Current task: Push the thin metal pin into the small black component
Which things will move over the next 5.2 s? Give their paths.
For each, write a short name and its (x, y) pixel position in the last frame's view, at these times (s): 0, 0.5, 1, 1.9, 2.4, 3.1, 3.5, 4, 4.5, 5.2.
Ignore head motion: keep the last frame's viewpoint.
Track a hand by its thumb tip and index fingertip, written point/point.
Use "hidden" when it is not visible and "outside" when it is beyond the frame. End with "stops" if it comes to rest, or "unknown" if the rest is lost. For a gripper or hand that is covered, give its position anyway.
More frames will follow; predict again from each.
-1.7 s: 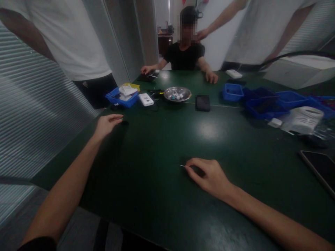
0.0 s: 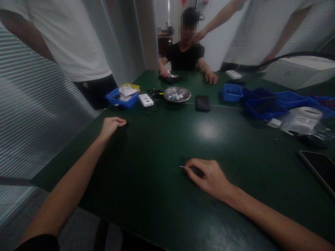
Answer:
small black component: (126, 124) (126, 124) hidden hidden (122, 123) (174, 160) (172, 159) (175, 162) (175, 162) (173, 156)
left hand: (126, 123)/(126, 121) (126, 123)/(127, 123) (127, 124)/(128, 124) (126, 124)/(127, 122) (125, 125)/(126, 122) (174, 166)/(179, 162) (172, 164)/(177, 161) (173, 165)/(178, 162) (173, 167)/(179, 162) (173, 161)/(178, 156)

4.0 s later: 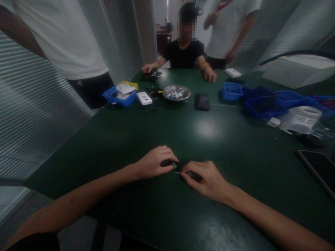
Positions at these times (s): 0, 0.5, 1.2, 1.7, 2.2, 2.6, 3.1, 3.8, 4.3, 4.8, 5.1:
thin metal pin tool: (180, 173) (181, 168) (184, 165) (187, 163) (187, 166) stops
small black component: (175, 165) (176, 164) (174, 158) (172, 171) (125, 123) (117, 121) stops
left hand: (174, 168)/(179, 164) (174, 169)/(179, 165) (173, 163)/(179, 158) (167, 174)/(177, 173) (126, 125)/(128, 121) (117, 122)/(118, 119) (109, 123)/(108, 122) (116, 120)/(114, 117) (119, 122)/(117, 119) stops
right hand: (185, 175)/(183, 176) (185, 170)/(183, 172) (188, 167)/(187, 168) (192, 166)/(190, 167) (192, 169)/(190, 170) stops

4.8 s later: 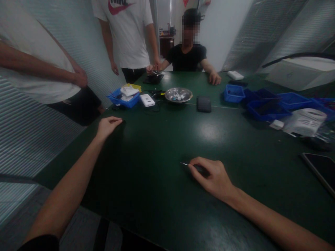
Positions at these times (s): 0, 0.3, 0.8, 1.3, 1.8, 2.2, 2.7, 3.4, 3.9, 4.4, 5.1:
small black component: (122, 122) (122, 122) (122, 122) (122, 122) (121, 122) (122, 122) (123, 121) (121, 122) (162, 139) (174, 163) (176, 163)
left hand: (122, 122)/(121, 121) (122, 122)/(121, 121) (112, 118)/(115, 115) (116, 122)/(120, 117) (124, 121)/(124, 120) (124, 123)/(123, 120) (124, 122)/(123, 121) (124, 122)/(122, 122) (161, 143)/(163, 139) (175, 167)/(179, 164) (177, 169)/(180, 165)

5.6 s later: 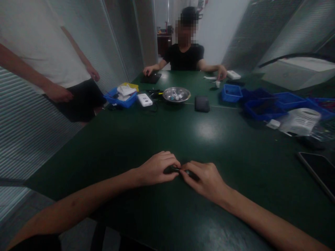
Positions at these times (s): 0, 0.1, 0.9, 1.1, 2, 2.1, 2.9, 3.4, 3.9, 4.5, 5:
small black component: (175, 169) (175, 169) (154, 141) (133, 126) (118, 123) stops
left hand: (177, 175)/(180, 171) (178, 176)/(181, 171) (150, 142)/(158, 138) (130, 128)/(135, 124) (112, 124)/(111, 121) (112, 124)/(112, 120) (118, 122)/(117, 119) (118, 122)/(117, 120) unknown

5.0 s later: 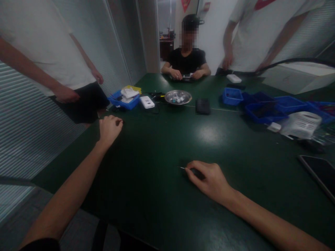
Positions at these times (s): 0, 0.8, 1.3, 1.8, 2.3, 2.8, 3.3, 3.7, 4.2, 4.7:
small black component: (120, 123) (171, 158) (175, 163) (175, 164) (175, 165) (175, 164) (176, 164) (167, 155) (136, 126) (131, 123)
tiny green circuit board: hidden (171, 158) (174, 163) (174, 164) (173, 167) (173, 167) hidden hidden hidden hidden
left hand: (123, 122)/(122, 122) (170, 160)/(173, 158) (175, 169)/(179, 166) (175, 169)/(179, 165) (174, 170)/(178, 166) (174, 170)/(179, 166) (173, 172)/(181, 165) (163, 158)/(171, 154) (134, 129)/(138, 125) (123, 125)/(120, 125)

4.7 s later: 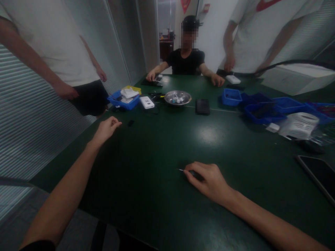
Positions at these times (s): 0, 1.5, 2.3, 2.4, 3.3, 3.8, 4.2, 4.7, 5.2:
left hand: (122, 125)/(119, 125) (129, 122)/(127, 119) (130, 124)/(128, 121) (130, 123)/(128, 121) (130, 122)/(132, 123) (131, 124)/(133, 123) (131, 124)/(132, 123) (131, 124)/(131, 123) (140, 129)/(140, 126)

